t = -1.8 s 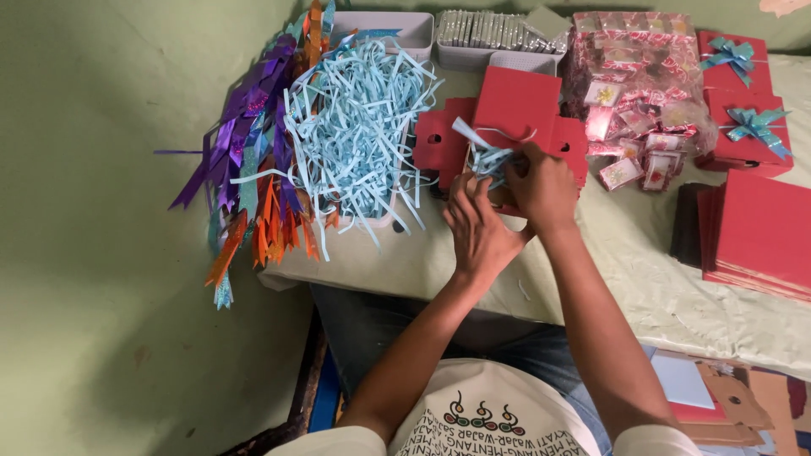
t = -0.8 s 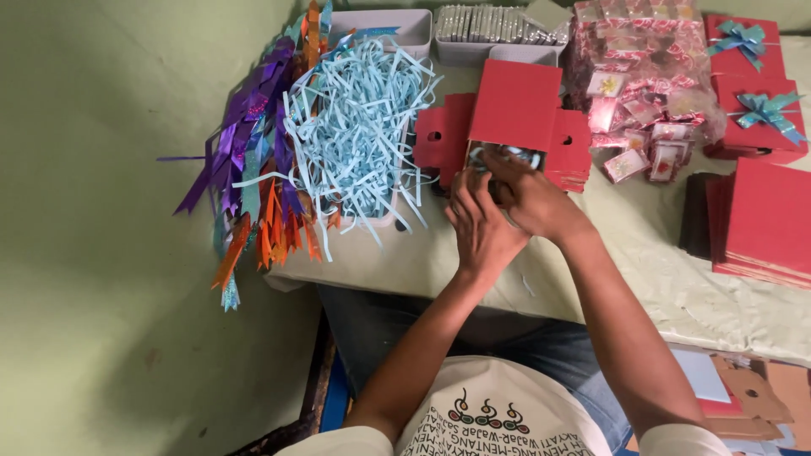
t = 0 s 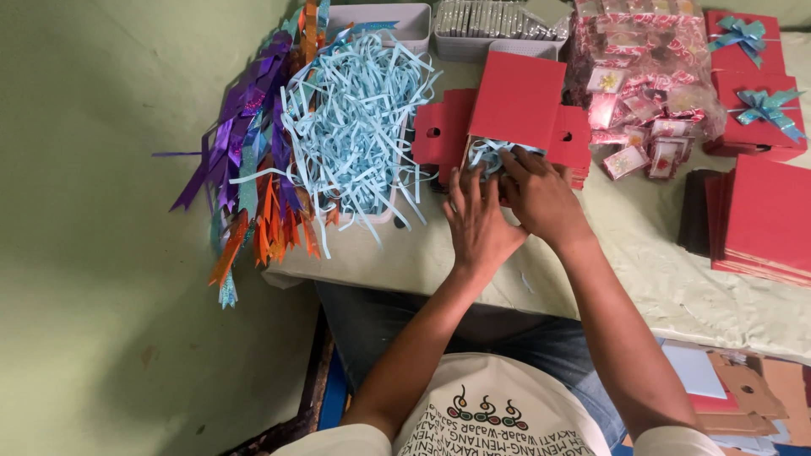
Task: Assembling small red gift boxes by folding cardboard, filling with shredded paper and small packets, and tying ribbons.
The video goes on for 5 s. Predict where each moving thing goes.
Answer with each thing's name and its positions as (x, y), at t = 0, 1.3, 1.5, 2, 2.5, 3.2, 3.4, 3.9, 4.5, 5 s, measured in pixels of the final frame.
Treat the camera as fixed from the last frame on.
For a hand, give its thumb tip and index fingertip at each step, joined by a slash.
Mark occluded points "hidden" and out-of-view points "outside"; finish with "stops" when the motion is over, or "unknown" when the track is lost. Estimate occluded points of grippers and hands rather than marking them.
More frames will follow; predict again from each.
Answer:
red cardboard gift box: (508, 136) (493, 137) (495, 136) (491, 135) (491, 133) (488, 133) (489, 133) (498, 130) stops
small pink wrapped packet: (625, 161) (619, 172) (628, 174) (495, 144) (491, 149) (484, 146) (501, 145) stops
white flower-patterned packet: (547, 9) (547, 9) (547, 9) (547, 9) (547, 9) (547, 9) (547, 9) (547, 9) (549, 34) (541, 42)
left hand: (523, 220)/(498, 180) (521, 201)/(477, 160) (523, 199)/(469, 151) (518, 207)/(473, 160) (496, 213)/(472, 158) (512, 210)/(473, 159) (521, 208)/(466, 149) (500, 235)/(453, 199) (519, 80)/(515, 69) (540, 80)/(531, 74)
right hand: (505, 183)/(501, 156) (603, 182)/(622, 169) (611, 171)/(641, 171) (479, 159)/(497, 139) (492, 167)/(496, 150) (491, 155)/(490, 147) (512, 148)/(509, 137) (573, 103)/(573, 98) (551, 69)/(558, 54) (541, 71)/(545, 59)

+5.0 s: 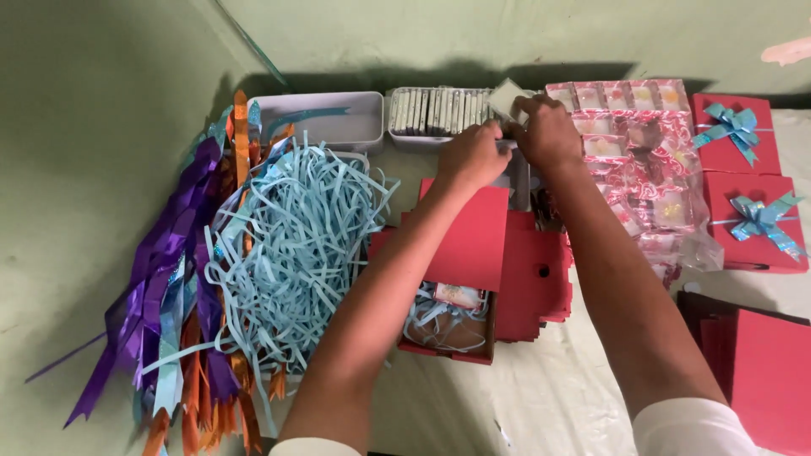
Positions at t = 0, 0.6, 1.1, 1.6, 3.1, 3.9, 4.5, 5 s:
red cardboard gift box: (456, 279) (475, 287) (479, 285) (477, 273) (474, 272) (471, 268) (484, 289) (504, 294)
bunch of light blue shredded paper: (440, 314) (440, 314) (440, 314) (440, 314) (440, 314) (440, 314) (440, 314) (483, 352)
white flower-patterned packet: (509, 100) (550, 216) (482, 301) (471, 318) (480, 303) (480, 303) (480, 303) (524, 321)
left hand: (511, 151)/(500, 140) (500, 184)/(493, 149) (498, 195)/(479, 154) (495, 190)/(475, 152) (487, 210)/(468, 170) (486, 203)/(467, 164) (487, 195)/(453, 156) (478, 200)/(429, 174)
right hand: (511, 128)/(516, 114) (578, 219)/(573, 225) (506, 278)/(497, 265) (475, 323)/(474, 301) (512, 159)/(513, 157) (538, 193)/(531, 194) (530, 302)/(547, 277) (549, 313)/(577, 294)

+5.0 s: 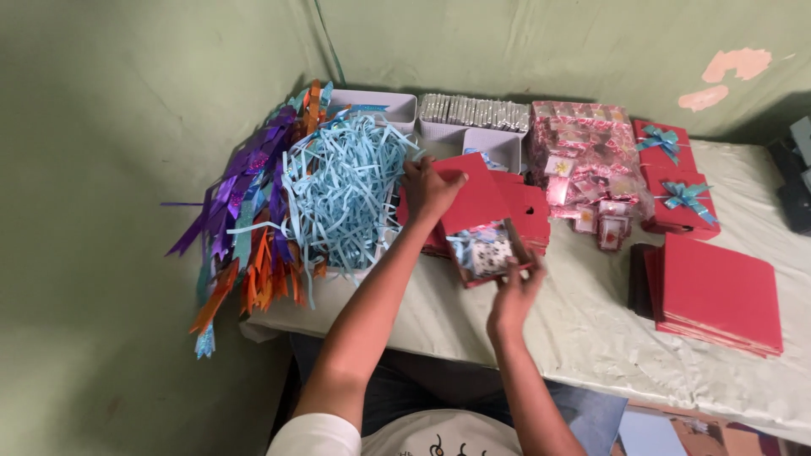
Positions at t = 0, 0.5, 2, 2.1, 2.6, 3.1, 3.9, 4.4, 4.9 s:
red cardboard gift box: (478, 223) (498, 306) (477, 316) (478, 318) (479, 316) (484, 315) (483, 305) stops
bunch of light blue shredded paper: (461, 248) (517, 323) hidden hidden hidden hidden hidden hidden hidden
white flower-patterned packet: (492, 256) (544, 317) hidden hidden hidden hidden hidden hidden hidden
shiny teal pull-bow ribbon: hidden hidden hidden hidden hidden hidden (231, 224) (286, 226) (376, 207)
left hand: (465, 177)/(431, 161) (462, 265)/(435, 220) (460, 295)/(440, 260) (458, 296)/(438, 259) (447, 305)/(437, 273) (230, 250)/(221, 246) (237, 240)/(210, 222) (294, 254)/(274, 228) (367, 274)/(393, 268)
right hand: (510, 255)/(532, 249) (568, 296)/(569, 272) (503, 299)/(507, 273) (508, 301)/(515, 280) (514, 303)/(523, 287) (530, 306)/(532, 296) (355, 290)/(349, 278) (301, 204)/(279, 233) (392, 272)/(380, 272)

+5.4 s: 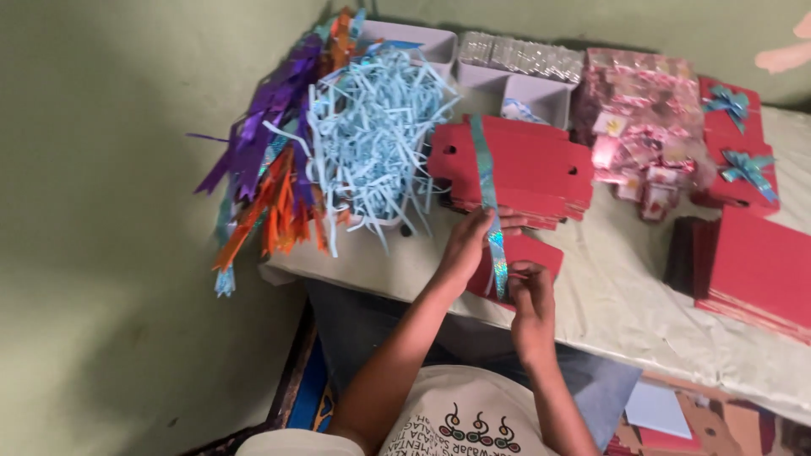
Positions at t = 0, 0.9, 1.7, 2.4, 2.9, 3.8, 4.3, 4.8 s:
shiny teal pull-bow ribbon: (489, 203) (474, 189) (471, 191) (473, 192) (474, 190) (476, 190) (482, 191) (471, 192)
left hand: (496, 205)/(515, 207) (491, 220)/(506, 218) (486, 223)/(501, 219) (490, 225)/(506, 222) (494, 226)/(507, 222) (502, 229)/(509, 233) (502, 237)/(507, 240) (501, 238)/(505, 237)
right hand: (517, 281)/(515, 268) (507, 270)/(508, 267) (517, 276)/(509, 269) (516, 272)/(510, 268) (504, 273)/(507, 267) (527, 265)/(501, 269) (512, 264)/(521, 256) (531, 255)/(529, 257)

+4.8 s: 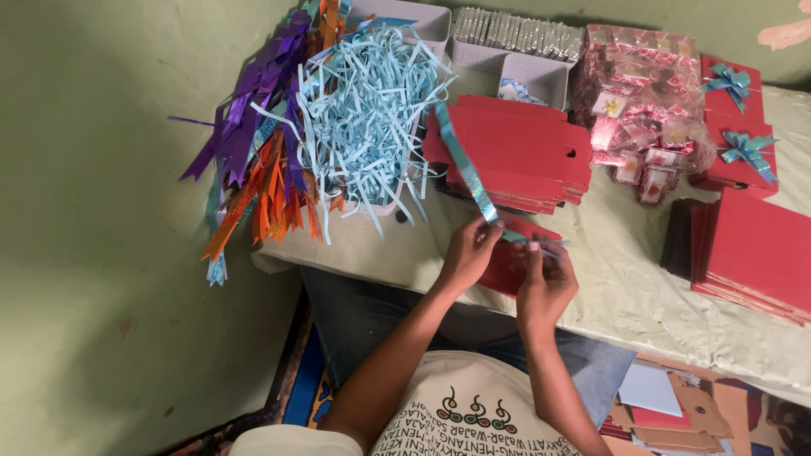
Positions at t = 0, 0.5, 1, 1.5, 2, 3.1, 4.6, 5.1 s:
left hand: (501, 226)/(505, 224) (501, 221)/(512, 217) (508, 225)/(512, 219) (501, 225)/(503, 225) (506, 232)/(505, 244) (510, 231)/(508, 245) (503, 221)/(502, 208) (502, 222)/(504, 214)
right hand: (532, 243)/(530, 245) (511, 262)/(517, 262) (518, 259)/(510, 261) (523, 260)/(510, 260) (534, 257)/(521, 261) (537, 254)/(511, 261) (502, 257)/(508, 253) (514, 257)/(522, 259)

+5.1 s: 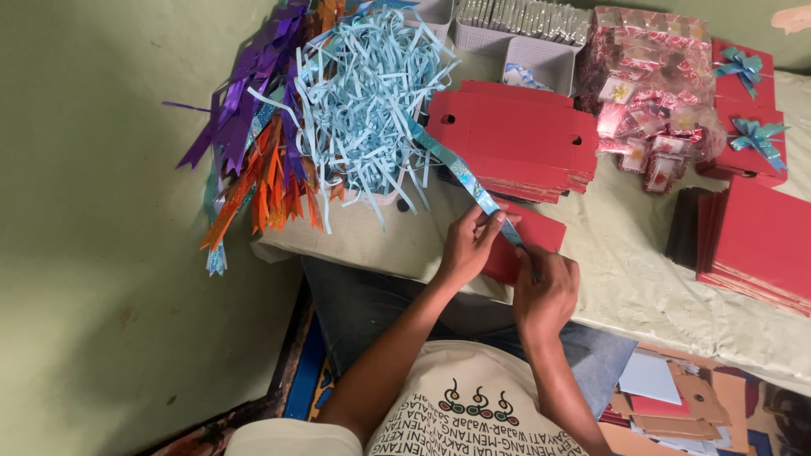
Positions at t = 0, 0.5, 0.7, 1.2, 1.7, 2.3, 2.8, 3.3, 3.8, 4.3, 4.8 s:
shiny teal pull-bow ribbon: (465, 176) (465, 179) (464, 179) (459, 181) (459, 184) (465, 188) (464, 189) (463, 189) (470, 186) (475, 181) (495, 171)
left hand: (508, 215)/(510, 206) (508, 212)/(505, 211) (507, 211)/(505, 215) (499, 213)/(501, 213) (497, 211)/(498, 206) (496, 212)/(501, 207) (500, 213)/(504, 206) (499, 214)/(502, 207) (500, 216)/(504, 207) (529, 236)/(526, 217) (491, 186)/(463, 146)
right hand: (519, 251)/(527, 253) (510, 252)/(524, 259) (506, 256)/(523, 257) (511, 257)/(519, 257) (524, 256)/(521, 243) (516, 257)/(534, 237) (525, 258)/(531, 238) (523, 263)/(517, 245) (517, 256)/(508, 262) (516, 252)/(510, 258) (522, 297)/(515, 309)

